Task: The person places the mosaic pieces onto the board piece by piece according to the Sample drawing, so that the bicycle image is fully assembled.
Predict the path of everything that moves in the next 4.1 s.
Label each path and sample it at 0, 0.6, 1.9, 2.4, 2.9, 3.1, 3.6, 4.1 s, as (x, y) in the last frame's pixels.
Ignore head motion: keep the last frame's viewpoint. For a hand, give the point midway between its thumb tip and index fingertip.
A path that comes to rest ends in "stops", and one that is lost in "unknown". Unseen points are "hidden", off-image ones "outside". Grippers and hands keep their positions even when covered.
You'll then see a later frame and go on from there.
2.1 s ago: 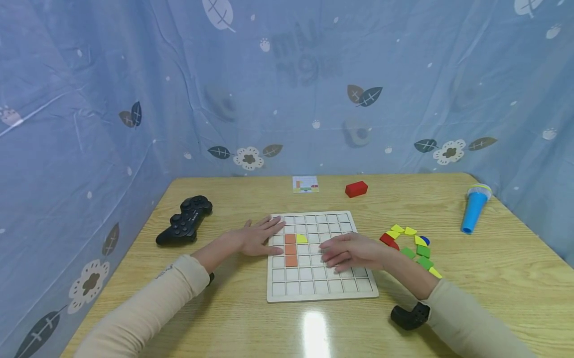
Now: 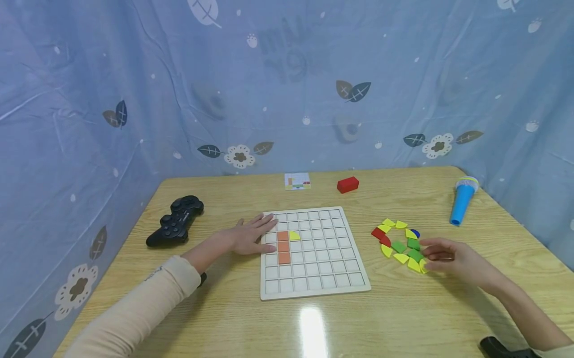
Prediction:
yellow quarter-circle mosaic piece: (422, 265) (423, 258) (384, 249) (351, 260) (318, 265) (306, 267) (285, 275) (276, 281)
right hand: (426, 253) (420, 253) (385, 246) (352, 259) (320, 265) (306, 267) (285, 275) (277, 279)

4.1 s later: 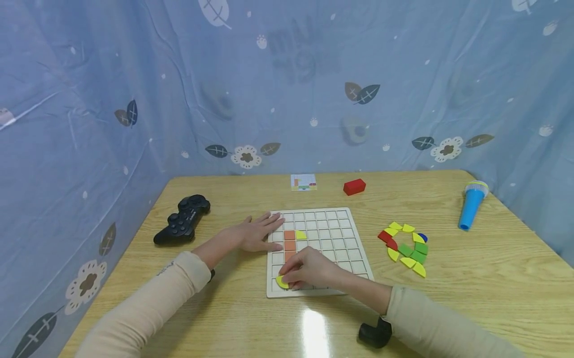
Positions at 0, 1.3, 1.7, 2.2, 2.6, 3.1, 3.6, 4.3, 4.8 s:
right hand: (282, 280) (274, 269) (274, 270) (300, 264) (333, 255) (370, 247) (410, 240) (426, 255) (418, 267)

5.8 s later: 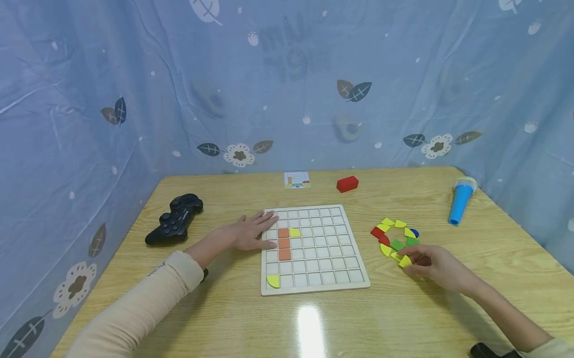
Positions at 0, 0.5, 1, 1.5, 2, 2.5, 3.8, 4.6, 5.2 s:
yellow quarter-circle mosaic piece: (405, 262) (378, 251) (339, 255) (309, 255) (285, 262) (275, 267) stops
right hand: (404, 263) (378, 255) (340, 255) (311, 255) (284, 261) (275, 266) (269, 255) (268, 257) (290, 246)

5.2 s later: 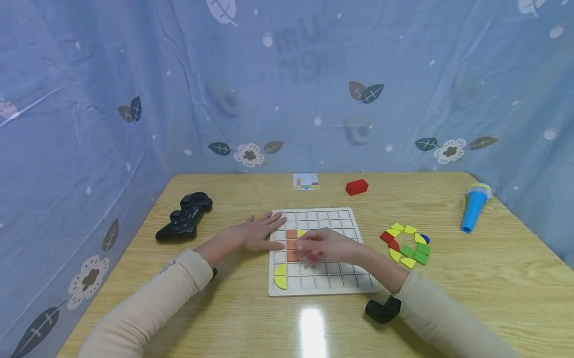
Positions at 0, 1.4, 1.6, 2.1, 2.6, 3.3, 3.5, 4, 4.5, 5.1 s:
right hand: (298, 247) (400, 235) (406, 238) (419, 247) (422, 249) (417, 259) (413, 263) (409, 267) stops

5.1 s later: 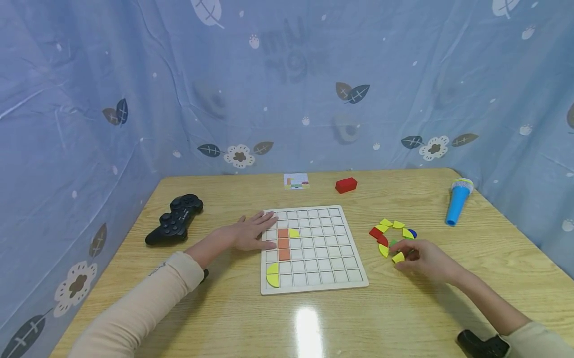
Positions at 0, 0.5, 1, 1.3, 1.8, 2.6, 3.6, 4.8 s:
yellow quarter-circle mosaic piece: (398, 258) (382, 258) (354, 262) (336, 265) (308, 273) (289, 279) stops
right hand: (395, 261) (386, 258) (358, 260) (340, 263) (311, 271) (292, 276) (304, 269) (388, 232)

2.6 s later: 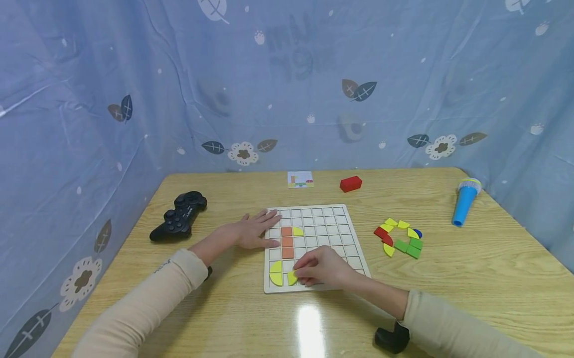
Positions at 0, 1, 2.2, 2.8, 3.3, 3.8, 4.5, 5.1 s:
right hand: (295, 275) (307, 268) (394, 232) (391, 242) (386, 248) stops

